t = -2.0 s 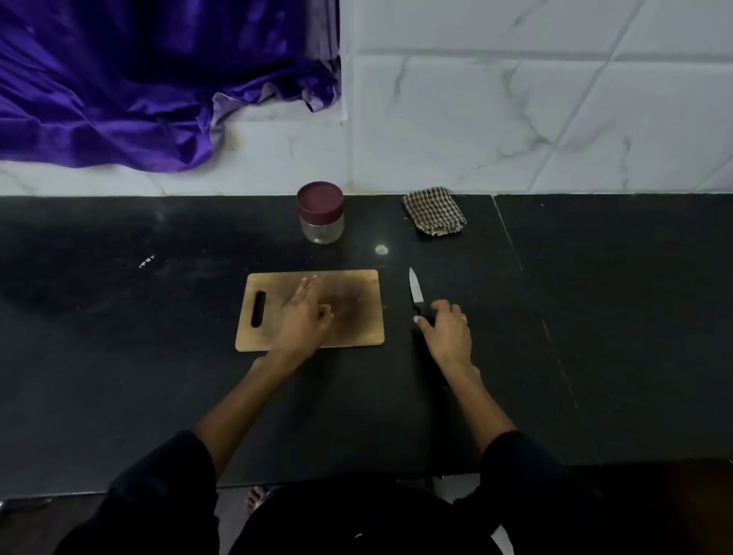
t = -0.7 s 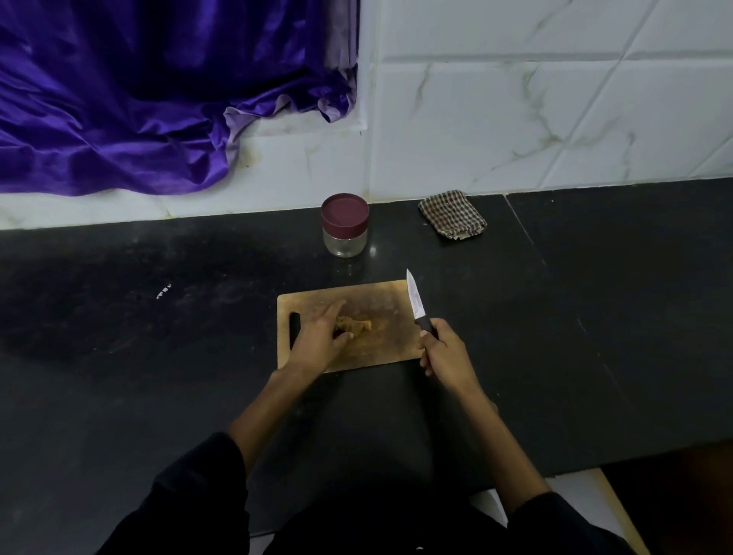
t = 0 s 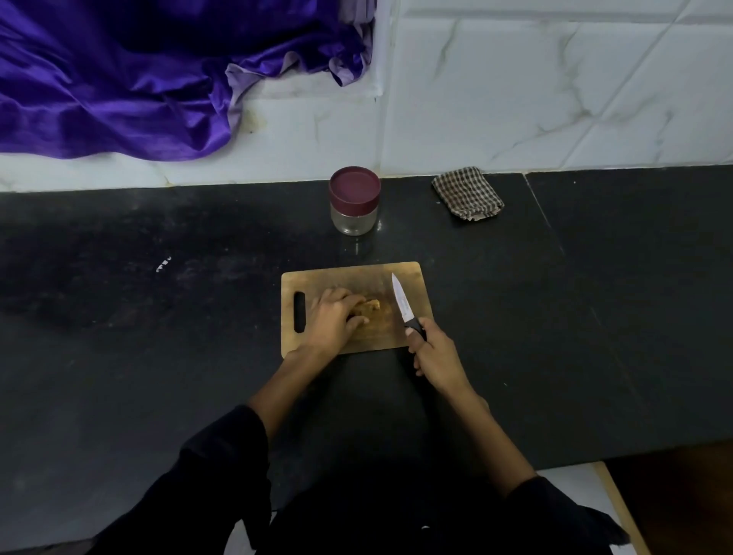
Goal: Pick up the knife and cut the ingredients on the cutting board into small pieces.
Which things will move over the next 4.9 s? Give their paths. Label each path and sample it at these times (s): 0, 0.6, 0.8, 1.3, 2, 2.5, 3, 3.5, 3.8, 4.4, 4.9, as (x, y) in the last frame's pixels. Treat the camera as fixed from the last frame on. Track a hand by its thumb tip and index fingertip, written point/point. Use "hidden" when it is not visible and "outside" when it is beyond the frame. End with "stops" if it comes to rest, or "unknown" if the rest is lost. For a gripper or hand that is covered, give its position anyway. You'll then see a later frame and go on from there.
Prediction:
small knife with black handle: (409, 319) (406, 325) (402, 324) (399, 326) (398, 337) (396, 324) (394, 319) (390, 313) (391, 320) (405, 333) (396, 327)
left hand: (363, 317)/(363, 296) (378, 308)/(377, 293) stops
right hand: (410, 329)/(406, 321) (401, 336)/(397, 335) (398, 335)/(394, 334) (395, 337)/(397, 343) (391, 347)/(394, 350) (389, 335)/(392, 340) (388, 331)/(391, 335) (385, 326)/(388, 325) (390, 332)/(391, 334) (398, 343)/(402, 346) (389, 339)/(393, 342)

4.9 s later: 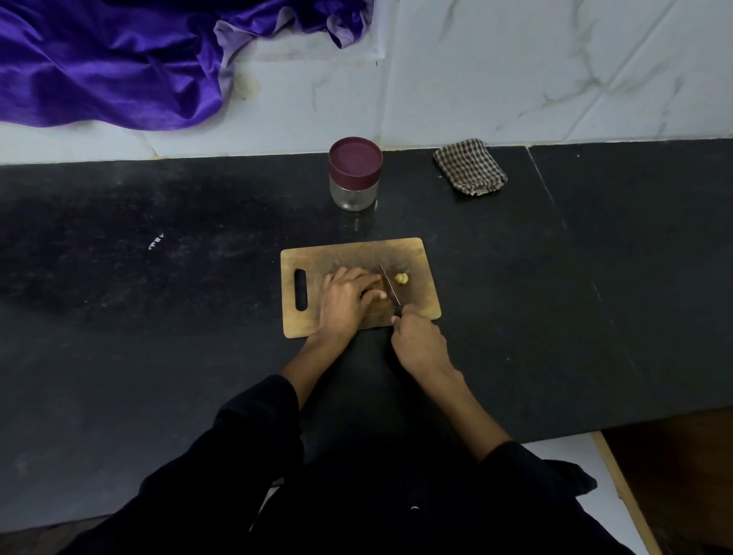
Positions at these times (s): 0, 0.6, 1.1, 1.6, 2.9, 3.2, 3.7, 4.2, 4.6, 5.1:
small knife with black handle: (400, 304) (392, 290) (400, 315) (399, 318) (406, 317) (398, 304) (394, 311) (414, 312) (400, 306) (395, 301)
right hand: (393, 317)/(396, 319) (387, 302)/(391, 302) (395, 327)/(399, 330) (395, 333)/(398, 332) (401, 329)/(406, 328) (391, 315)/(394, 319) (390, 323)/(394, 322) (405, 320)/(408, 324) (391, 315)/(395, 325) (389, 314)/(394, 318)

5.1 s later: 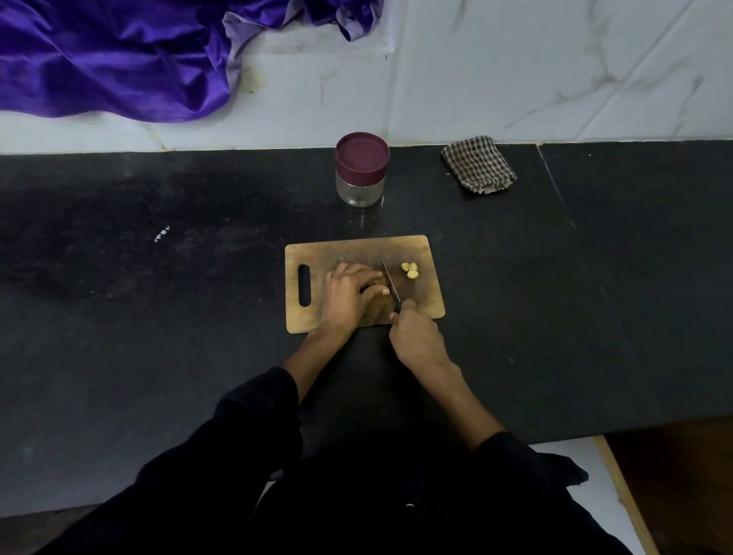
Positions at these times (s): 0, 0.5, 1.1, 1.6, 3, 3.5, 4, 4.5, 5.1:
small knife with black handle: (399, 299) (393, 291) (419, 301) (398, 299) (412, 310) (406, 305) (398, 304) (391, 290) (400, 315)
right hand: (393, 312)/(397, 316) (388, 304)/(392, 305) (411, 311)/(414, 315) (391, 311)/(395, 319) (406, 322)/(410, 324) (397, 318)/(400, 324) (391, 316)/(396, 320) (386, 303)/(390, 302) (397, 327)/(401, 329)

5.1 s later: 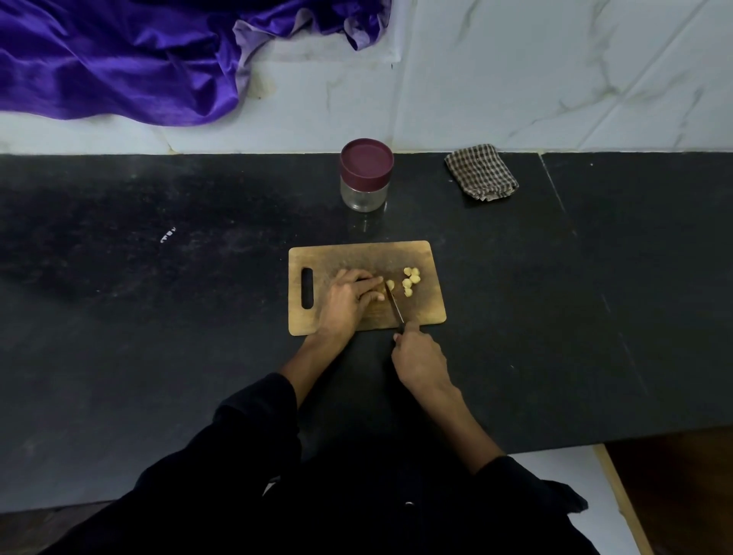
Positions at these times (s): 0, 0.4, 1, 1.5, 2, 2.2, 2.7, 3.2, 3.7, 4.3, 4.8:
small knife with black handle: (402, 319) (407, 314) (397, 307) (392, 298) (416, 300) (404, 303) (401, 302) (396, 304) (389, 290) (401, 323) (420, 305)
right hand: (398, 332)/(403, 333) (397, 326)/(401, 330) (390, 319)/(395, 320) (386, 311)/(392, 308) (409, 313)/(411, 317) (396, 317)/(399, 323) (390, 314)/(394, 318) (388, 316)/(392, 316) (383, 307)/(388, 304) (396, 336)/(402, 338) (409, 316)/(411, 319)

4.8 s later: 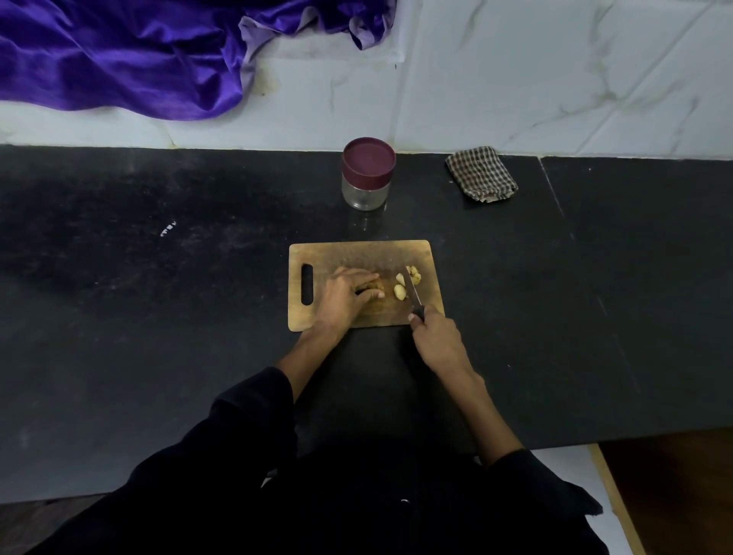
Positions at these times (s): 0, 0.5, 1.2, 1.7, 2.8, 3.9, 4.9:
small knife with black handle: (419, 303) (398, 306) (394, 302) (389, 290) (388, 299) (391, 301) (404, 294)
right hand: (408, 314)/(410, 317) (387, 316)/(392, 323) (386, 315)/(391, 316) (384, 305)/(389, 304) (387, 313)/(392, 310) (386, 316)/(391, 315) (397, 304)/(401, 306)

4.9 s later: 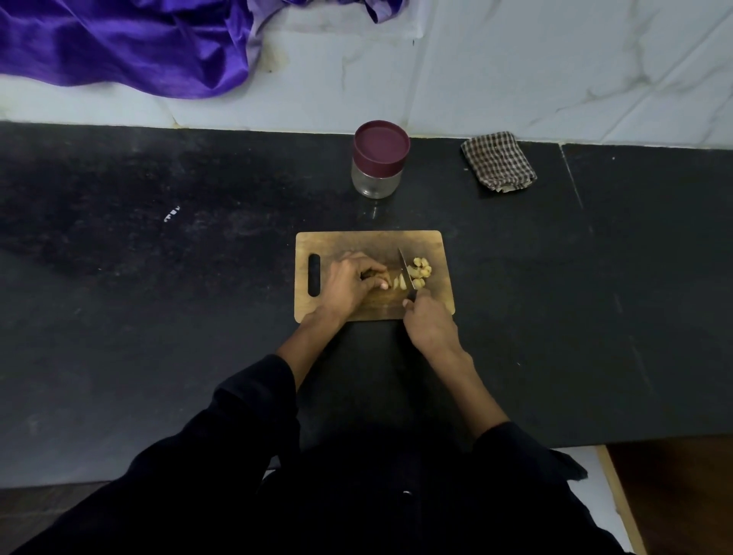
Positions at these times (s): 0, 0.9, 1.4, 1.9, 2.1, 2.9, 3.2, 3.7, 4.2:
small knife with black handle: (413, 288) (404, 296) (403, 294) (399, 291) (396, 287) (403, 309) (413, 306) (414, 296) (401, 295)
right hand: (406, 299)/(410, 300) (396, 308)/(400, 313) (395, 305)/(399, 308) (394, 307)/(398, 305) (395, 301)/(397, 298) (402, 324)/(404, 320) (407, 319)/(411, 322) (405, 307)/(408, 312) (396, 308)/(400, 310)

